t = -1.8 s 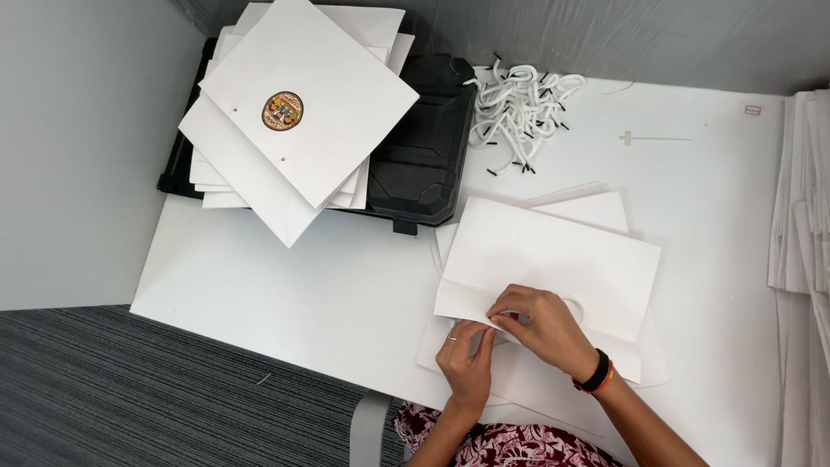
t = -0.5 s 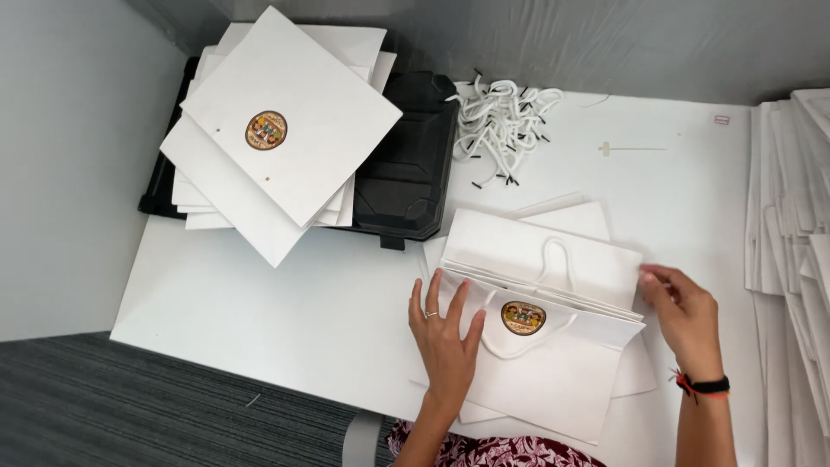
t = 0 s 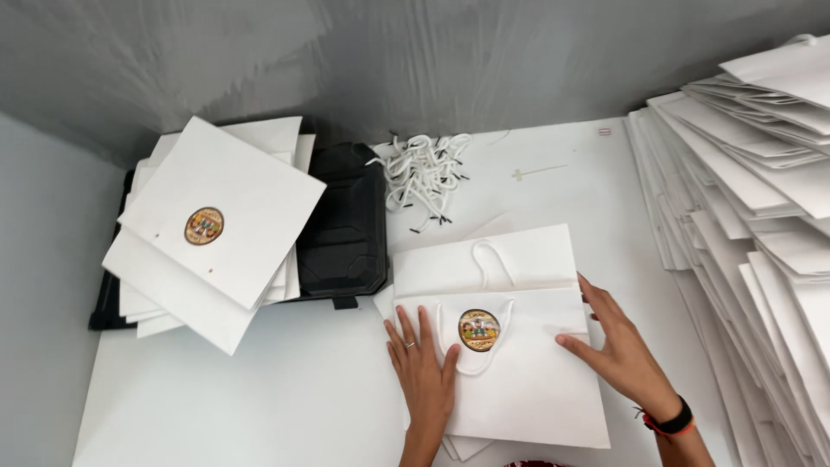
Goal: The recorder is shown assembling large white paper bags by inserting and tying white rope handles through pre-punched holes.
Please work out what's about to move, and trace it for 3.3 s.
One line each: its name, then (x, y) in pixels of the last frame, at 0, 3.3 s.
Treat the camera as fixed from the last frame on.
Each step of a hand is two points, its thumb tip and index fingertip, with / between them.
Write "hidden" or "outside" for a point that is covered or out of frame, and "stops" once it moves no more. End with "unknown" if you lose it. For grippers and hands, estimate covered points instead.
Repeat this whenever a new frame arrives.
white paper bag with round logo: (499, 337) outside
left hand: (460, 344)/(422, 310) (518, 338)/(483, 296)
right hand: (558, 336)/(580, 277) outside

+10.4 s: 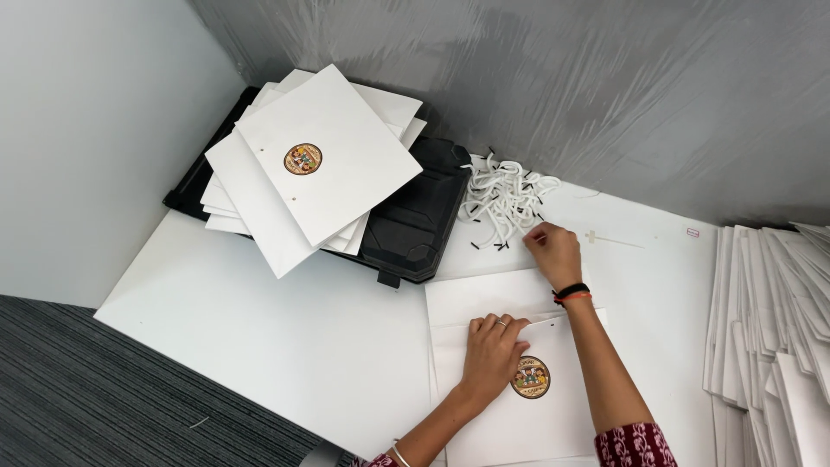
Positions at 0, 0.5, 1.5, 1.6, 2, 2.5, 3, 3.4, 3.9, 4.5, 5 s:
white rope handle with black tips: (521, 223) (553, 274) (552, 266) (553, 266) (549, 265) (548, 271) (526, 308) (478, 307) (531, 351) (480, 387) (481, 394)
left hand: (527, 342)/(527, 324) (531, 340)/(529, 318) (559, 337)/(558, 323) (561, 337)/(556, 325) (558, 330)/(555, 325) (560, 309)/(554, 314) (506, 290)/(515, 319) (426, 299)/(435, 330) (516, 370)/(521, 389) (478, 343)/(477, 324) (480, 338)/(478, 332)
right hand: (531, 239)/(533, 238) (581, 337)/(592, 324) (567, 333)/(600, 316) (567, 333)/(600, 316) (570, 336)/(599, 317) (564, 338)/(583, 318) (571, 337)/(568, 325) (569, 336)/(563, 326) (525, 366)/(520, 356) (517, 348)/(520, 329) (493, 342)/(513, 320)

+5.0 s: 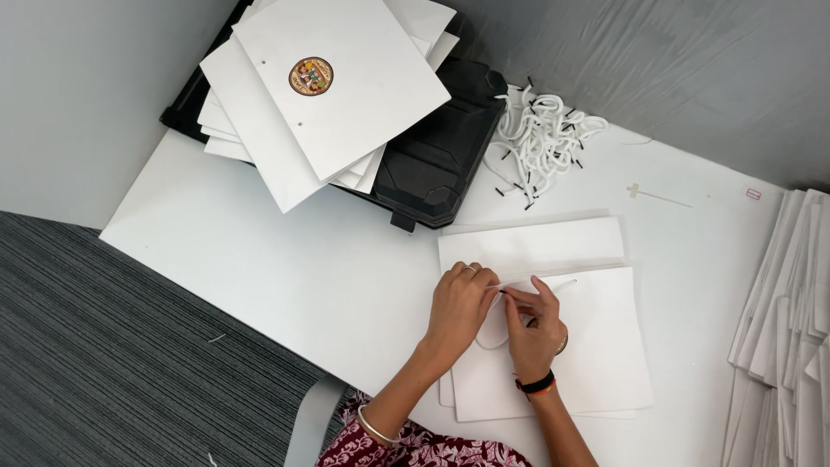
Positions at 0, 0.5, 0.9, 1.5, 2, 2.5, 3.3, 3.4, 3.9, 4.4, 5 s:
white paper bag with round logo: (542, 319) (542, 317) (542, 320) (542, 321) (543, 321) (545, 326) (558, 314) (563, 306) (564, 299) stops
white rope handle with black tips: (490, 346) (490, 346) (491, 351) (494, 354) (501, 344) (522, 359) (551, 348) (550, 332) (545, 327) (517, 327) (483, 327)
left hand: (494, 289)/(493, 283) (495, 296)/(501, 288) (496, 289)/(499, 291) (488, 297)/(499, 292) (494, 304)/(503, 283) (490, 308)/(506, 288) (516, 304)/(535, 297) (528, 294)/(541, 286) (524, 307)/(533, 300) (554, 300)/(545, 296) (549, 301)/(569, 281)
right hand: (509, 295)/(533, 273) (503, 298)/(512, 282) (504, 299)/(520, 277) (503, 300)/(519, 272) (509, 310)/(519, 295) (497, 378)/(505, 376) (558, 339)/(557, 337) (538, 335)/(539, 331) (506, 340)/(512, 337) (588, 325)/(590, 320) (595, 329)/(593, 314)

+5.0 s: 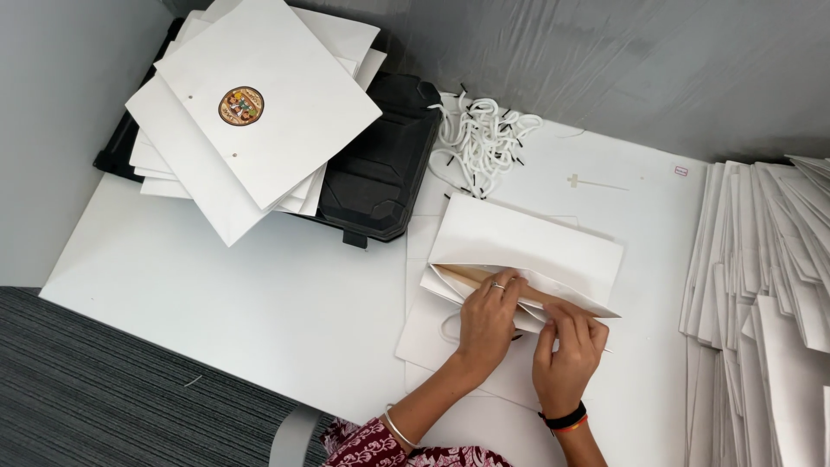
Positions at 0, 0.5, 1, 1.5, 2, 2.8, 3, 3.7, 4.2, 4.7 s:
white paper bag with round logo: (516, 293) (515, 295) (502, 299) stops
white rope handle with black tips: hidden hidden hidden (481, 174) (510, 200) (518, 227) (520, 229) (518, 232) (555, 260) (475, 268)
left hand: (503, 301)/(518, 278) (533, 300)/(532, 287) (554, 308)/(548, 307) (547, 317)/(542, 314) (545, 315)/(544, 313) (549, 318)/(530, 319) (549, 316)/(532, 316) (534, 320)/(522, 329) (509, 337)/(510, 340) (512, 345)/(516, 348)
right hand: (550, 321)/(546, 307) (544, 337)/(537, 331) (554, 302)/(555, 297) (480, 198)/(488, 195) (540, 236)/(537, 221) (551, 296)/(552, 272) (547, 294)/(550, 273) (540, 302)/(531, 283) (550, 244)/(540, 234) (467, 265)/(456, 260)

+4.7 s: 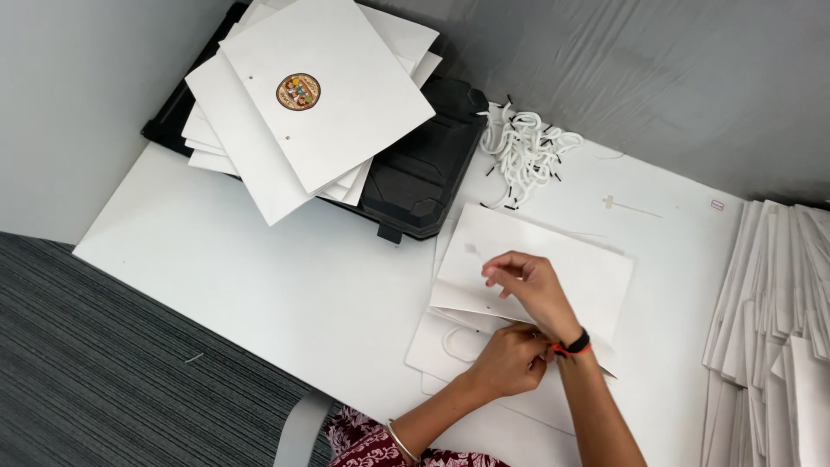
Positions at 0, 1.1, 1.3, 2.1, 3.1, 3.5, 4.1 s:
white rope handle with black tips: (508, 275) (524, 301) (524, 306) (525, 307) (558, 318) (556, 288) (625, 251)
left hand: (536, 356)/(540, 359) (480, 318)/(476, 313) (482, 320)/(478, 314) (482, 319)/(478, 317) (476, 328)/(476, 330) (484, 321)/(480, 318) (494, 315)/(491, 309)
right hand: (500, 271)/(489, 265) (511, 301)/(488, 294) (497, 307)/(487, 304) (497, 303)/(488, 302) (493, 312)/(483, 302) (558, 290)/(556, 286) (657, 255)/(655, 238)

